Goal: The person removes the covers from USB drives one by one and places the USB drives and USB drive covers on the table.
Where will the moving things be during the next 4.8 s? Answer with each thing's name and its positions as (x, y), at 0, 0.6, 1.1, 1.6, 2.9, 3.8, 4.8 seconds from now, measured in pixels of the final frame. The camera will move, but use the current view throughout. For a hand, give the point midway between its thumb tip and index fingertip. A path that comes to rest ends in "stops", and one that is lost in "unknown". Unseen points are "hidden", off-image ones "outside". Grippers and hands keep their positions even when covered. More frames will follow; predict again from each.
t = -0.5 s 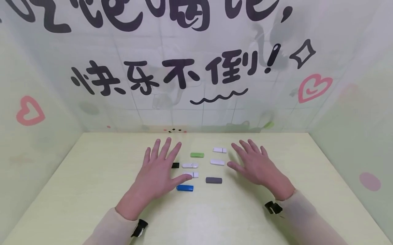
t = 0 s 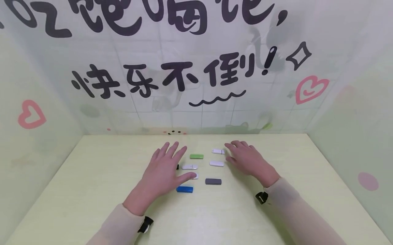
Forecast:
white USB drive: (217, 151) (217, 151) (216, 151) (212, 153) (203, 158) (204, 160) (207, 161)
white USB drive cap: (223, 152) (223, 153) (222, 153) (218, 154) (209, 158) stops
left hand: (185, 161) (188, 159) (190, 156) (194, 152) (202, 160) (202, 162) (201, 164)
right hand: (221, 152) (218, 154) (217, 153) (214, 156) (206, 160) (204, 162) (203, 164)

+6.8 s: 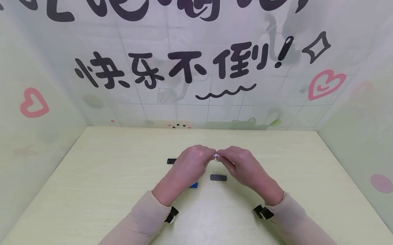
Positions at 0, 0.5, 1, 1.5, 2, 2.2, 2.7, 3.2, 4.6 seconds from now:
white USB drive: (215, 155) (215, 156) (216, 157) (214, 159) (214, 158) (214, 157) (217, 154) (222, 146) (233, 148)
white USB drive cap: (219, 155) (219, 156) (219, 157) (219, 160) (221, 159) (224, 158) (234, 155) (245, 162) (247, 169)
left hand: (210, 158) (210, 159) (211, 160) (209, 162) (210, 160) (209, 159) (211, 155) (216, 147) (223, 147)
right hand: (211, 158) (211, 158) (212, 161) (212, 163) (213, 162) (216, 162) (227, 159) (239, 165) (241, 171)

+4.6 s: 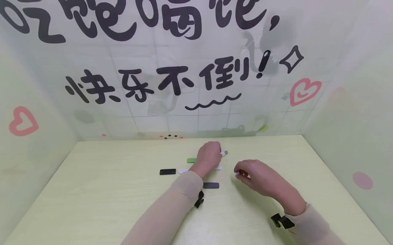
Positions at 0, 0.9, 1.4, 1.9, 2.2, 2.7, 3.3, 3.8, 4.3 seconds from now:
white USB drive cap: (236, 174) (236, 168) (233, 162) (231, 157) stops
left hand: (213, 154) (210, 150) (207, 149) (201, 156) (195, 161) (185, 169) (178, 174) (177, 174) (179, 170)
right hand: (231, 176) (229, 170) (227, 162) (225, 157) stops

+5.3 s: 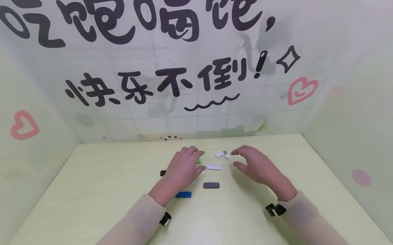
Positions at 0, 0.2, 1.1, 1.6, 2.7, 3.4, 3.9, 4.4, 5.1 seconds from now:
white USB drive: (214, 167) (214, 167) (216, 168) (216, 168) (212, 166) (205, 168) (201, 172) stops
white USB drive cap: (219, 167) (219, 167) (219, 168) (220, 168) (217, 166) (210, 167) (206, 171) stops
left hand: (198, 160) (202, 161) (207, 167) (206, 167) (203, 167) (195, 169) (192, 172) (193, 173) (195, 175)
right hand: (227, 159) (228, 162) (229, 166) (227, 168) (220, 166) (207, 167) (200, 171) (200, 173) (198, 175)

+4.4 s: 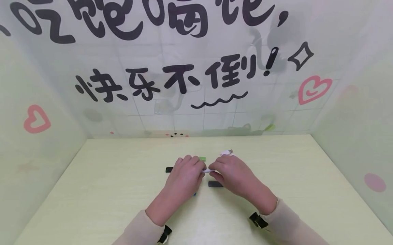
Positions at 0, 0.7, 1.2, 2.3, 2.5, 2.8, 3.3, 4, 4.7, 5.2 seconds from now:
white USB drive: (207, 171) (208, 172) (207, 172) (206, 171) (207, 170) (208, 167) (211, 163) (221, 159) (234, 159) (237, 159)
white USB drive cap: (212, 170) (212, 172) (210, 172) (212, 171) (215, 170) (222, 169) (235, 168) (244, 167) (247, 166) (248, 166)
left hand: (199, 172) (200, 173) (200, 174) (200, 171) (200, 170) (201, 168) (203, 163) (214, 159) (226, 160) (228, 160)
right hand: (205, 172) (204, 173) (203, 175) (207, 174) (210, 173) (216, 172) (229, 171) (238, 169) (241, 169) (242, 169)

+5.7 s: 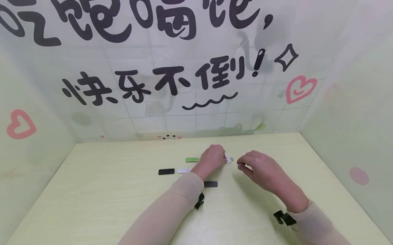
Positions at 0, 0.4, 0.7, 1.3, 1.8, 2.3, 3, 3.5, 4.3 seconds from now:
left hand: (221, 160) (220, 158) (215, 155) (201, 160) (185, 169) (178, 174) (176, 175) (183, 171) (201, 173)
right hand: (234, 168) (234, 166) (233, 164) (230, 162) (228, 163) (228, 162) (229, 162) (228, 162) (221, 169)

